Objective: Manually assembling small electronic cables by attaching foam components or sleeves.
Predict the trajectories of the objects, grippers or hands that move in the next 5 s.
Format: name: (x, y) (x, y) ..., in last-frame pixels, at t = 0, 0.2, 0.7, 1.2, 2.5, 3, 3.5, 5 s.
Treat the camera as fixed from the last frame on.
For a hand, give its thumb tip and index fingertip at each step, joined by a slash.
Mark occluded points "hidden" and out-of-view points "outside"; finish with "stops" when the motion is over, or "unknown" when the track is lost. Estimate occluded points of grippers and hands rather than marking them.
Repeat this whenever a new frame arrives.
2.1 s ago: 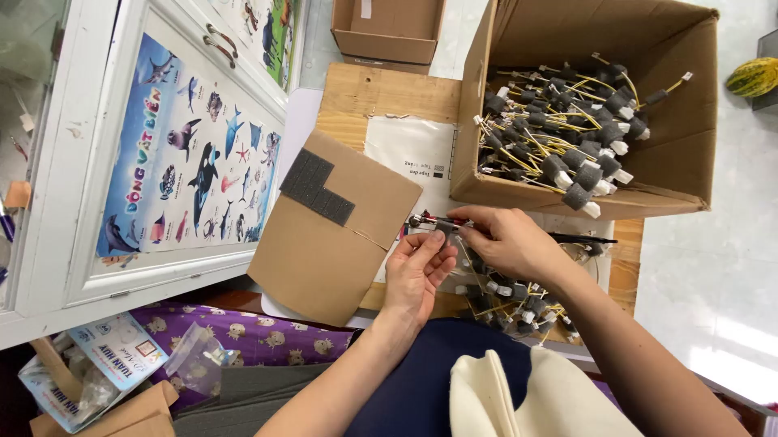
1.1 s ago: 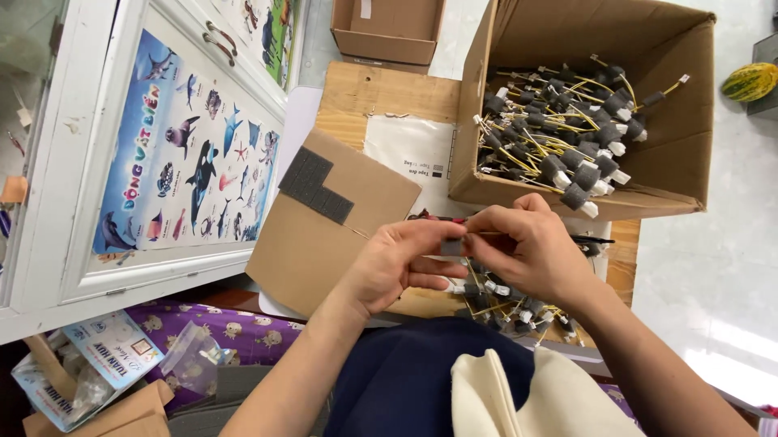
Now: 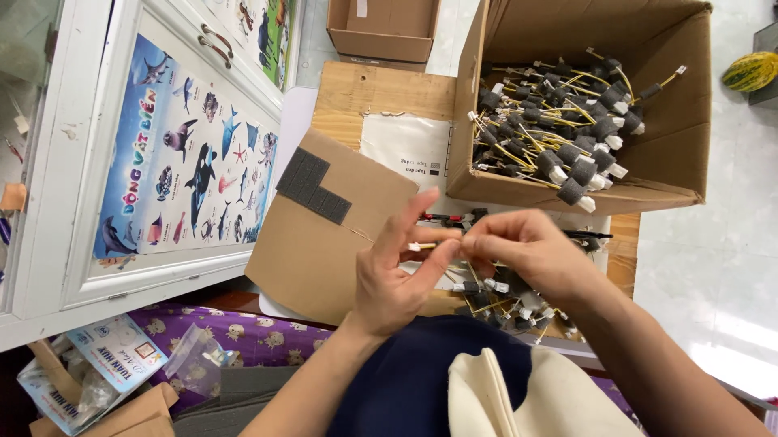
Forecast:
yellow cable with white connectors: (455, 245) (532, 171) (566, 186) stops
yellow cable with white connectors: hidden hidden (451, 234) (441, 229) (450, 231) (457, 232) (458, 230) (460, 265)
gray foam strip: hidden hidden hidden hidden hidden (350, 182) (446, 241) (448, 257)
left hand: (456, 250)/(437, 188) (454, 244)/(455, 234) (451, 238)/(452, 232) (395, 213)/(390, 208) (309, 191)/(330, 164) (341, 200)/(333, 189) (438, 252)/(434, 248) (431, 241)/(451, 220)
right hand: (471, 244)/(465, 258) (532, 169)/(528, 178) (461, 233)/(445, 225) (493, 266)/(478, 240) (455, 233)/(457, 221) (457, 239)/(454, 228) (463, 239)/(459, 227) (480, 277)/(475, 261)

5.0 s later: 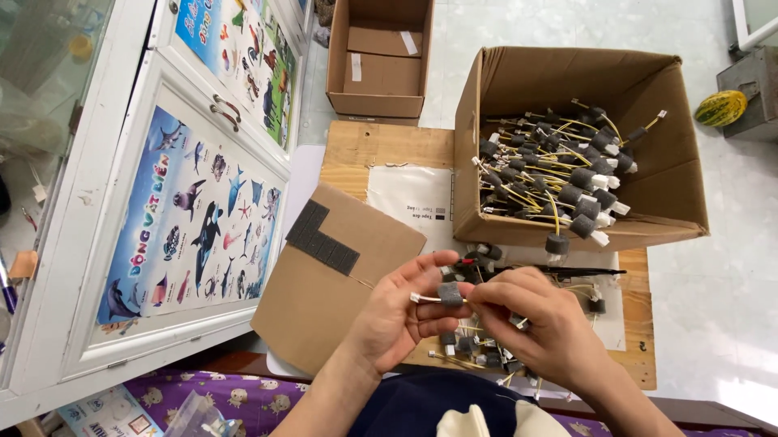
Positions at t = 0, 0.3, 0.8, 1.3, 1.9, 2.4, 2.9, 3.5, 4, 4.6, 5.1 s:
yellow cable with white connectors: (462, 300) (472, 303) (534, 238) hidden hidden hidden hidden hidden hidden hidden hidden
yellow cable with white connectors: hidden hidden hidden hidden hidden hidden (489, 308) (486, 308) (436, 267) (456, 261) (450, 264)
gray foam strip: (450, 293) (463, 302) (512, 239) hidden hidden hidden hidden hidden hidden hidden hidden
left hand: (432, 278)/(449, 257) (464, 321)/(453, 241) (447, 307)/(430, 250) (434, 289)/(433, 263) (413, 286)/(411, 264) (406, 287)/(409, 282) (480, 316)/(477, 302) (479, 345)/(474, 347) (402, 278)/(404, 273) (319, 231)/(314, 215) (404, 285)/(397, 268)
right hand: (482, 310)/(476, 295) (483, 301)/(487, 301) (530, 236)/(536, 231) (556, 152)/(550, 151) (565, 124)/(528, 86) (517, 271)/(504, 272) (499, 316)/(502, 306) (494, 299)/(487, 289) (440, 269)/(438, 248) (460, 268)/(460, 251) (459, 271)/(454, 259)

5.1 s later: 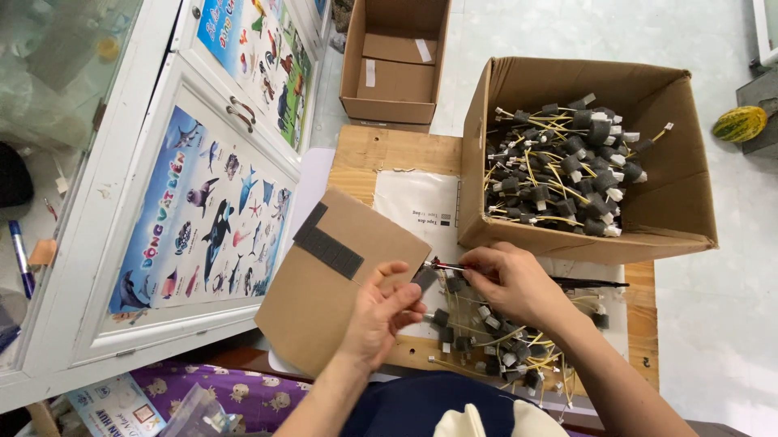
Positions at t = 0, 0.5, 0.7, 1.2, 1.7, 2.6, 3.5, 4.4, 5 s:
yellow cable with white connectors: (459, 268) (464, 268) (462, 273) (473, 277) (460, 288) (462, 289) hidden hidden hidden
gray foam strip: (423, 279) (452, 274) (454, 277) (457, 269) (451, 287) hidden hidden hidden hidden
left hand: (412, 287)/(407, 270) (446, 280)/(444, 279) (451, 275)/(445, 280) (411, 256)/(465, 279) (454, 293)/(447, 242) (463, 295)/(455, 259) (369, 273)/(372, 255) stops
right hand: (468, 276)/(463, 264) (470, 276)/(467, 262) (473, 284)/(467, 268) (477, 268)/(477, 262) (473, 296)/(474, 294) (482, 288)/(487, 308) (561, 273)/(563, 273) (614, 220)/(604, 212) (520, 275)/(520, 277)

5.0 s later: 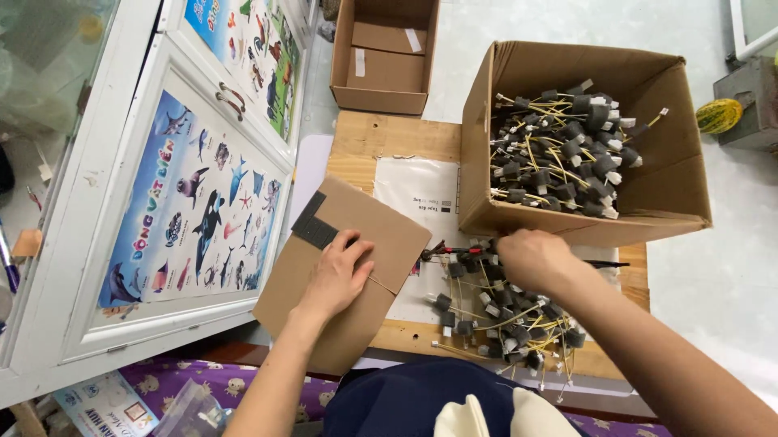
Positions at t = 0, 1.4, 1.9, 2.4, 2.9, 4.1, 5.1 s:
yellow cable with white connectors: hidden hidden (511, 300) (516, 284) (470, 291) (498, 236) (464, 239)
gray foam strip: hidden hidden hidden (383, 268) (466, 260) (450, 262) (410, 249)
left hand: (369, 264)/(369, 247) (353, 259)/(362, 238) (355, 270)/(352, 259) (383, 284)/(365, 273) (470, 273)/(447, 259) (474, 304)/(437, 272) (403, 259)/(384, 233)
right hand: (520, 263)/(520, 266) (521, 285)/(522, 279) (519, 298)/(517, 285) (512, 288)/(512, 231) (470, 298)/(475, 232) (500, 258)/(485, 258) (472, 246)/(468, 236)

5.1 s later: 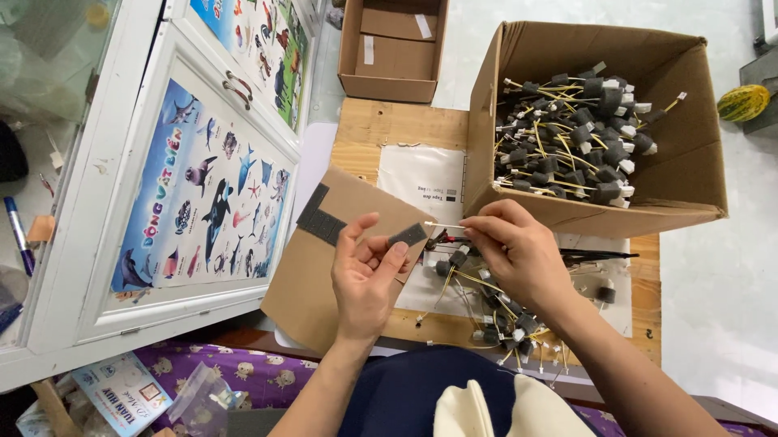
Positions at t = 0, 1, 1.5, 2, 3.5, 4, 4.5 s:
yellow cable with white connectors: (462, 227) (475, 243) (480, 247) (477, 262) hidden hidden hidden
yellow cable with white connectors: hidden hidden hidden hidden (462, 243) (482, 231) (454, 229)
gray foam strip: (407, 237) (462, 250) (471, 231) (470, 254) hidden hidden hidden
left hand: (399, 247)/(381, 220) (455, 248)/(454, 252) (412, 221)/(476, 237) (456, 256)/(468, 232) (457, 275)/(445, 243) (447, 277)/(446, 270) (425, 293)/(419, 285)
right hand: (469, 234)/(466, 225) (482, 250)/(476, 238) (496, 252)/(493, 239) (498, 271)/(491, 259) (467, 253)/(457, 248) (494, 230)/(484, 221) (459, 236)/(456, 226)

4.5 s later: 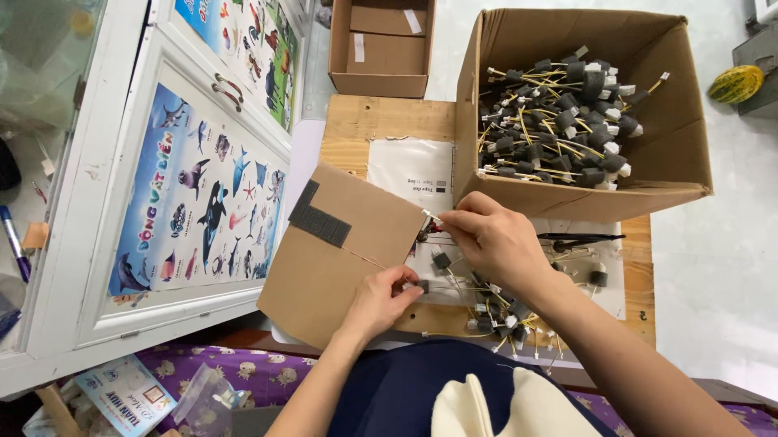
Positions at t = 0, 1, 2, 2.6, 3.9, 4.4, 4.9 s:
yellow cable with white connectors: (442, 223) (445, 229) (455, 230) (458, 239) (462, 253) (476, 242) hidden
gray foam strip: (308, 193) hidden (445, 240) (449, 240) (453, 248) (466, 240) hidden
left hand: (419, 289)/(413, 281) (311, 211)/(295, 193) (436, 250)/(438, 246) (448, 237)/(445, 248) (452, 272)/(445, 204) (460, 252)/(452, 206) (451, 292)/(452, 290)
right hand: (448, 229)/(443, 220) (455, 239)/(444, 227) (463, 237)/(458, 226) (464, 241)/(458, 223) (477, 258)/(481, 261) (491, 236)/(489, 243) (527, 212)/(522, 205)

